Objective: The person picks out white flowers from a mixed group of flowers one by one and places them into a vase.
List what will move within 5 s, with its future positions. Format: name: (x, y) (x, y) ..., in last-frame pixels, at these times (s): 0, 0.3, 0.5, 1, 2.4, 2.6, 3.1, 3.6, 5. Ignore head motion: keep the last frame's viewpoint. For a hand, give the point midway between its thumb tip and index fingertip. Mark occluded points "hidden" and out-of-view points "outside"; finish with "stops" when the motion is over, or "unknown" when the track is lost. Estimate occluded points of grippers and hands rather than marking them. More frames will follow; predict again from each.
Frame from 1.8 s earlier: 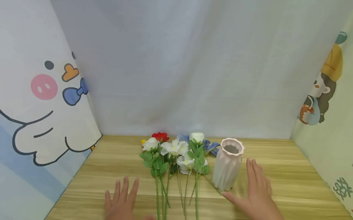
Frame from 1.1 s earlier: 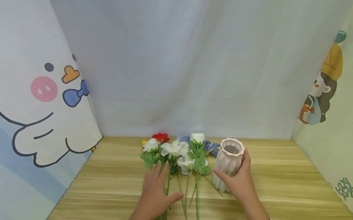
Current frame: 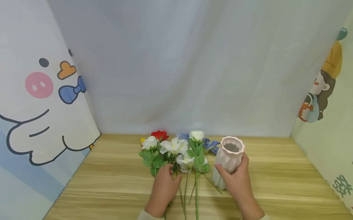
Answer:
white iris flower: (174, 147) (174, 147) (174, 147) (174, 148) (171, 134) (169, 132) (158, 131) (144, 139) (144, 144)
left hand: (175, 167) (176, 169) (176, 170) (178, 171) (177, 163) (178, 162) (177, 160) (177, 160) (184, 152)

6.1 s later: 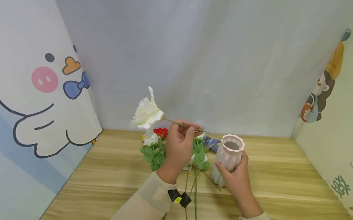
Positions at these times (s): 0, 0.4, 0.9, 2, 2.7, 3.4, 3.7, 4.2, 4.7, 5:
white iris flower: (149, 114) (160, 104) (170, 107) (187, 102) (205, 106) (232, 130) (229, 136) stops
left hand: (191, 125) (198, 120) (204, 125) (208, 126) (216, 131) (216, 137) (214, 141) (201, 144) (178, 153) (165, 152)

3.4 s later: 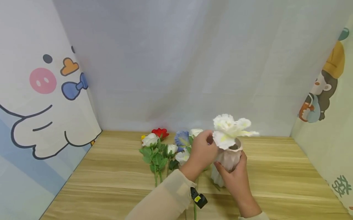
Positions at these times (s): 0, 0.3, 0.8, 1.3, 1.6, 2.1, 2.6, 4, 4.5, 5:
white iris flower: (231, 130) (228, 136) stops
large white rose with leafy stem: (150, 141) (150, 141) (150, 141) (150, 141) (150, 141) (150, 141) (150, 141) (150, 140) (151, 135) (151, 131)
left hand: (215, 138) (213, 141) (199, 144) (177, 154) (164, 152) (155, 154) (153, 160) (157, 163) (158, 159) (159, 157)

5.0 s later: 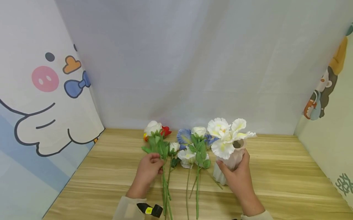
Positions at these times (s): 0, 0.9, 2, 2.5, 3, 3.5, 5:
large white rose with leafy stem: (153, 129) (151, 116) (121, 131) (114, 137) (108, 146) (107, 149) (119, 132)
left hand: (161, 155) (164, 150) (168, 150) (164, 149) (160, 143) (159, 142) (173, 133)

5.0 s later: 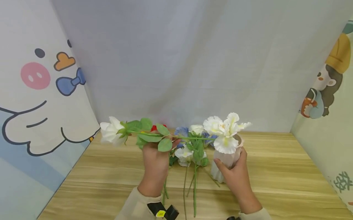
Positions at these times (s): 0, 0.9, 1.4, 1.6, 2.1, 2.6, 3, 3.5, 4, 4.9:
large white rose with leafy stem: (113, 131) (133, 110) (148, 103) (154, 100) (167, 96) (181, 95) (187, 87) (203, 80) (210, 97) (213, 101)
left hand: (170, 132) (188, 124) (194, 124) (197, 123) (206, 124) (212, 127) (212, 125) (215, 123) (216, 133) (212, 127)

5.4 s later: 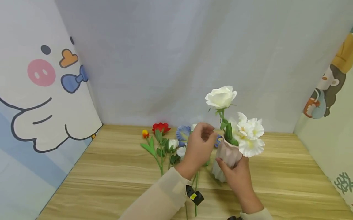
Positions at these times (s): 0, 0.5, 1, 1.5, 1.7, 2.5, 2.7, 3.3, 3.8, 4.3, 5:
small white rosebud with dark leaves: (173, 144) (173, 144) (173, 144) (173, 144) (173, 144) (175, 145) (175, 145) (179, 141) (177, 134) (168, 128) (148, 127)
left hand: (211, 130) (197, 145) (178, 149) (165, 150) (166, 153) (169, 161) (169, 161) (171, 161) (173, 157) (173, 152) (170, 146)

